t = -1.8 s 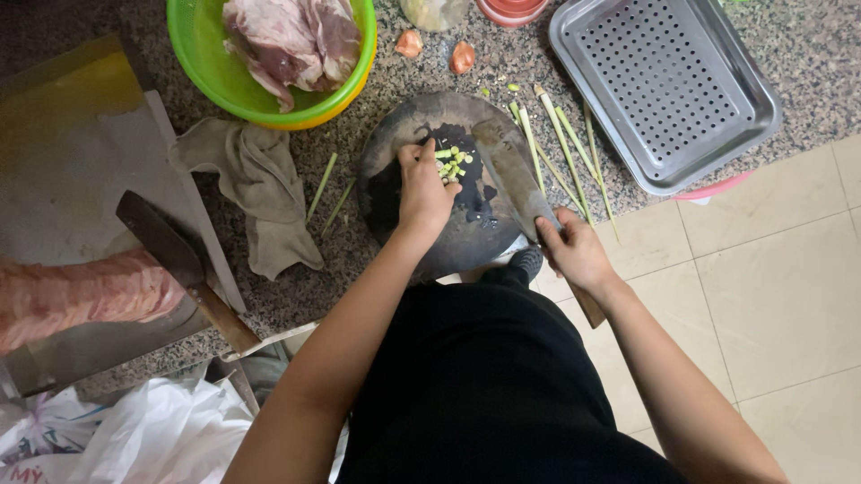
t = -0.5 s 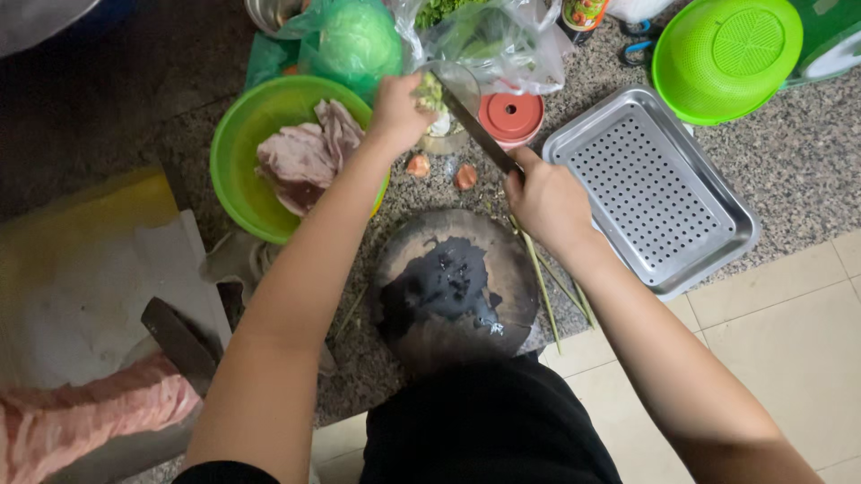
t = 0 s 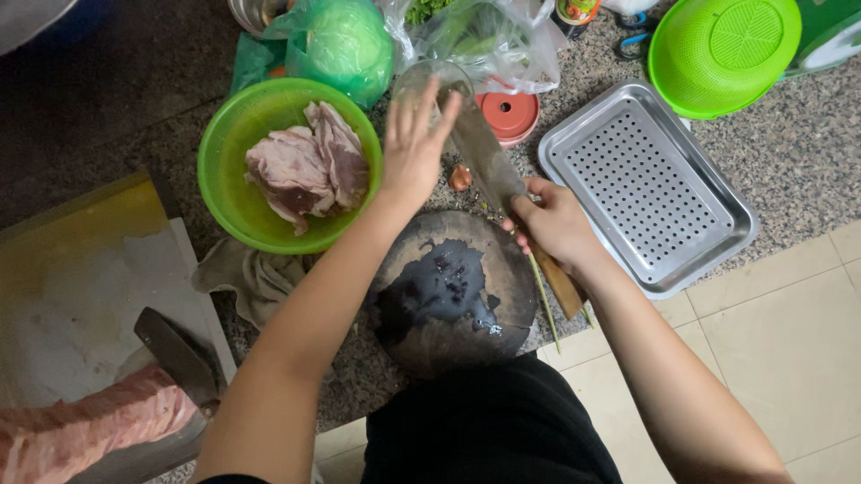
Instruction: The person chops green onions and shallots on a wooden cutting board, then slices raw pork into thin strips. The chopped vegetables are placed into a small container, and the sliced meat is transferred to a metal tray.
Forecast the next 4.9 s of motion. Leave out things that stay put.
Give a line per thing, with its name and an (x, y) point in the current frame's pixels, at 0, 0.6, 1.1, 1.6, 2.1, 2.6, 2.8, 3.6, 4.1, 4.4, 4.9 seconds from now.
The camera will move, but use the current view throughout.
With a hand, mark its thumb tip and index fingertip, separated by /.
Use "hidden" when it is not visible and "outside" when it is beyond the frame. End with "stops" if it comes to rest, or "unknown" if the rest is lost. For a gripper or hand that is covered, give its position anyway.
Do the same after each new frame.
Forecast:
cleaver with wooden handle: (509, 195) (587, 240) (597, 316) (574, 270) (563, 270) (574, 268) (579, 266) (591, 295) (606, 278) (581, 271) (585, 271)
chopped green stalk pieces: (431, 97) (445, 108) stops
shallot: (460, 177) (471, 167) (530, 222) (569, 255) (575, 262) (579, 264) (581, 262) (570, 263) (563, 266) (547, 263) (542, 259)
left hand: (411, 144)/(456, 93) (472, 171)/(464, 147) (521, 225)/(522, 206) (556, 265)/(567, 246) (553, 274)/(563, 248) (558, 271)/(565, 242) (561, 276)/(570, 246) (561, 278)/(561, 246) (554, 272)/(560, 245) (558, 283)/(553, 245) (537, 268)/(542, 241)
right hand: (513, 201)/(503, 192) (571, 269)/(584, 270) (601, 280)/(598, 251) (568, 313)/(602, 257) (564, 313)/(577, 265) (574, 307)/(585, 262) (580, 303)/(587, 260) (598, 290)/(578, 268) (638, 279)/(587, 304) (604, 286)/(572, 298) (603, 262)/(575, 288)

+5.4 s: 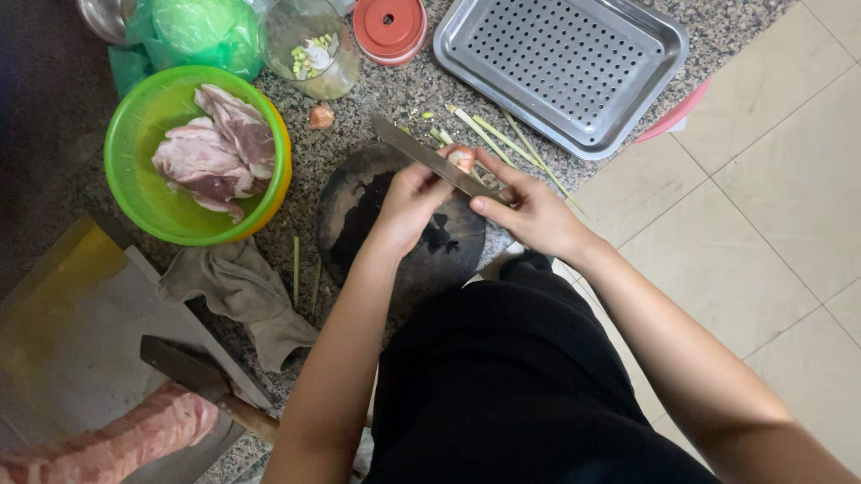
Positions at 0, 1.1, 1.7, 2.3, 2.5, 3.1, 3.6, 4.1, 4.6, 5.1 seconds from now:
cleaver with wooden handle: (464, 181) (463, 182) (466, 183) (471, 177) (471, 181) (489, 162) (456, 180) (452, 172) (459, 158) (517, 144)
shallot: (460, 160) (457, 164) (457, 163) (450, 165) (451, 164) (451, 164) (451, 161) (455, 161) (449, 164) (438, 168)
left hand: (457, 171)/(461, 148) (453, 172)/(462, 159) (454, 173)/(462, 164) (452, 178)/(455, 161) (451, 177)/(454, 160) (450, 172)/(457, 163) (443, 166)/(455, 155) (448, 173)/(453, 155) (459, 171)/(453, 146) (426, 171)/(441, 148)
right hand: (472, 206)/(478, 147) (475, 206)/(471, 162) (475, 203)/(467, 160) (485, 188)/(461, 168) (479, 190)/(459, 167) (502, 163)/(481, 154) (462, 202)/(463, 154) (455, 195)/(458, 156) (465, 168)/(461, 164) (528, 123)/(504, 146)

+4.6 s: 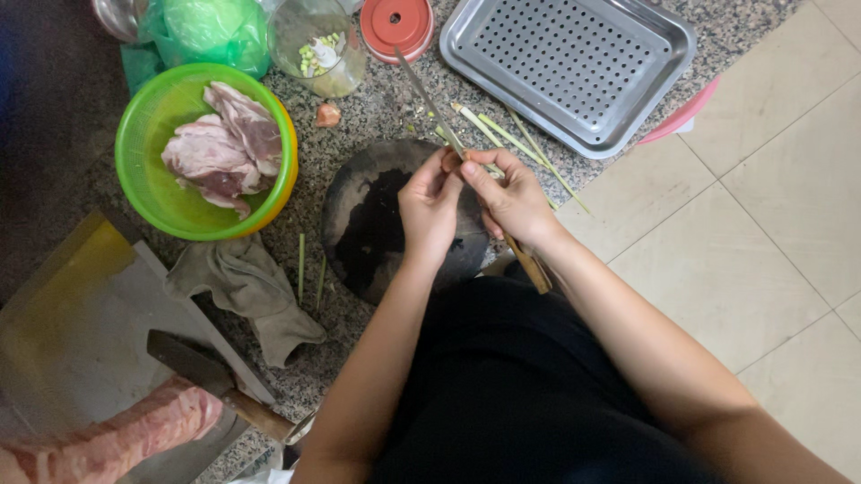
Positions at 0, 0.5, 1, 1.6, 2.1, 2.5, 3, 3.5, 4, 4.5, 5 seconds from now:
cleaver with wooden handle: (461, 155) (520, 141) (461, 168) (490, 157) (514, 154) (476, 167) (485, 161) (503, 150) (466, 173) (492, 163) (490, 159)
left hand: (462, 168)/(456, 143) (429, 168)/(443, 145) (441, 162)/(454, 145) (449, 154)/(466, 152) (456, 173)/(434, 130) (454, 176)/(436, 127) (459, 173)/(454, 138) (450, 165)/(462, 146) (459, 171)/(455, 142) (457, 170)/(459, 145) (450, 175)/(447, 147)
right hand: (468, 165)/(464, 161) (531, 120)/(507, 143) (477, 178)/(464, 147) (501, 149)/(490, 174) (520, 138)/(507, 162) (487, 179)/(477, 152) (495, 156)/(489, 181) (509, 142)/(492, 178) (472, 184)/(471, 145) (497, 155)/(495, 182) (492, 155)/(480, 172)

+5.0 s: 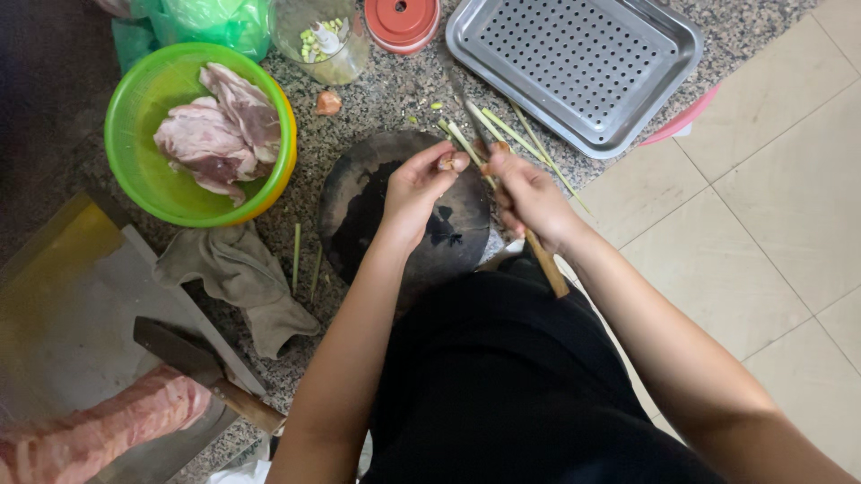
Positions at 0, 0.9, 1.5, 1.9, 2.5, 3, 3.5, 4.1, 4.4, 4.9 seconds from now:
cleaver with wooden handle: (494, 159) (501, 167) (487, 176) (492, 170) (451, 141) (453, 147) (454, 147) (469, 136) stops
shallot: (455, 161) (408, 182) (380, 161) stops
shallot: (328, 102) (328, 102) (328, 102) (324, 95) (427, 131) (446, 134) (457, 138) (458, 143) stops
left hand: (452, 173)/(449, 146) (421, 181)/(421, 163) (369, 148)/(356, 128) (334, 99)/(333, 93) (442, 129)/(447, 117) (444, 133)/(456, 120) (448, 142)/(461, 142) (465, 139)/(470, 128) stops
right hand: (496, 155)/(482, 172) (499, 151)/(487, 159) (481, 156)/(475, 181) (491, 156)/(483, 176) (465, 174)/(473, 126) (461, 181)/(474, 121) (461, 181)/(474, 125) (477, 167)/(486, 133) (475, 159)/(482, 128) (474, 154)/(478, 132)

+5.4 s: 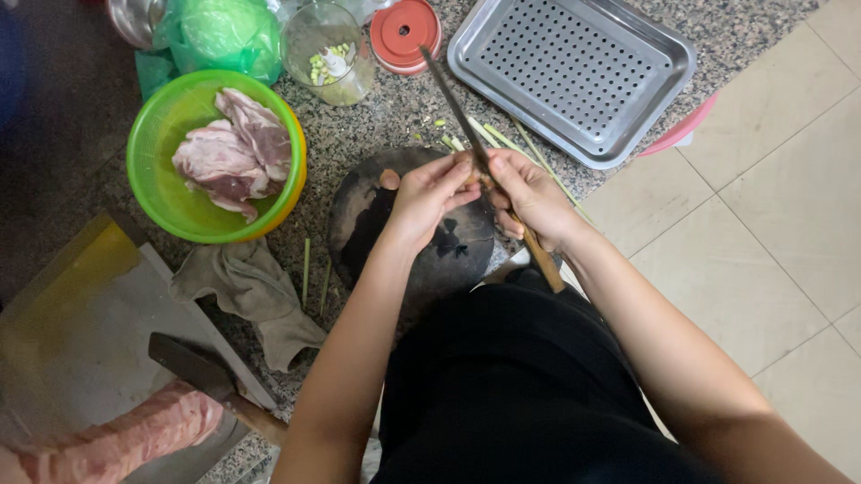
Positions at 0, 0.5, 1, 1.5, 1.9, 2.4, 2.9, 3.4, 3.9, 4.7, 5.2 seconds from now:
cleaver with wooden handle: (482, 156) (502, 150) (467, 158) (460, 164) (463, 154) (462, 157) (463, 150) (501, 150) (473, 159) (508, 152) (473, 165)
shallot: (468, 165) (461, 164) (456, 160) (453, 152) (456, 161) (459, 153) (460, 162) stops
left hand: (463, 165)/(473, 154) (454, 166)/(468, 148) (450, 152)/(461, 144) (445, 155)/(461, 150) (455, 157)/(467, 147) (453, 156)/(462, 140) (457, 159)/(469, 148) (446, 154)/(466, 146) (458, 163)/(467, 145) (448, 166)/(448, 145) (452, 163)/(461, 154)
right hand: (496, 158)/(478, 165) (521, 128)/(488, 166) (473, 175)/(481, 138) (463, 188)/(463, 146) (468, 179)/(472, 147) (466, 174)/(469, 133) (468, 169)/(469, 143) (512, 132)/(496, 174) (486, 152)/(482, 182) (514, 132)/(497, 158) (486, 162)/(467, 175)

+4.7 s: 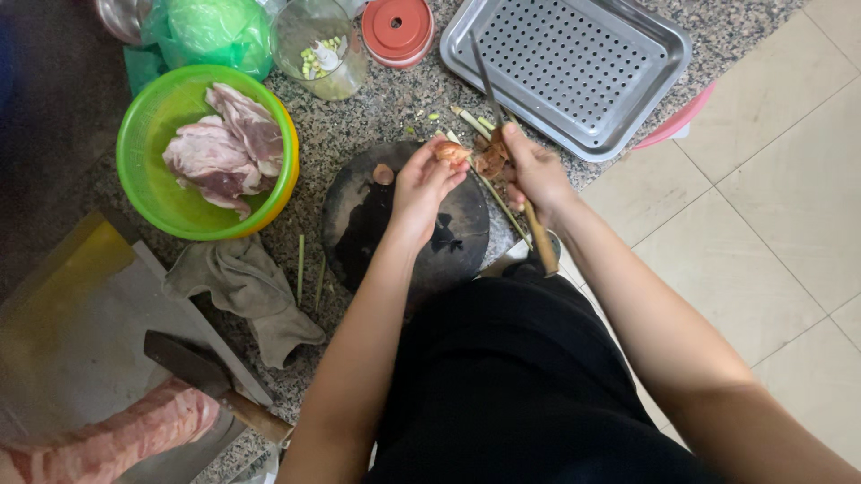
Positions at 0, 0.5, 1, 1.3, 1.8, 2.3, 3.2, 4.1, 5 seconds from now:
cleaver with wooden handle: (506, 145) (470, 159) (488, 154) (496, 150) (478, 156) (466, 158) (473, 151) (471, 154) (502, 169)
left hand: (445, 159)/(445, 139) (450, 157)/(459, 148) (445, 160)/(458, 142) (443, 150)/(453, 142) (432, 143)/(447, 152) (442, 148)/(454, 152) (437, 151)/(453, 153) (422, 149)/(448, 152) (429, 157)/(438, 144)
right hand: (511, 125)/(494, 151) (483, 155)/(464, 169) (498, 138)/(482, 169) (505, 129)/(488, 165) (486, 148)/(478, 130) (479, 148)/(463, 170) (491, 132)/(474, 172) (487, 134)/(474, 176) (497, 141)/(486, 138)

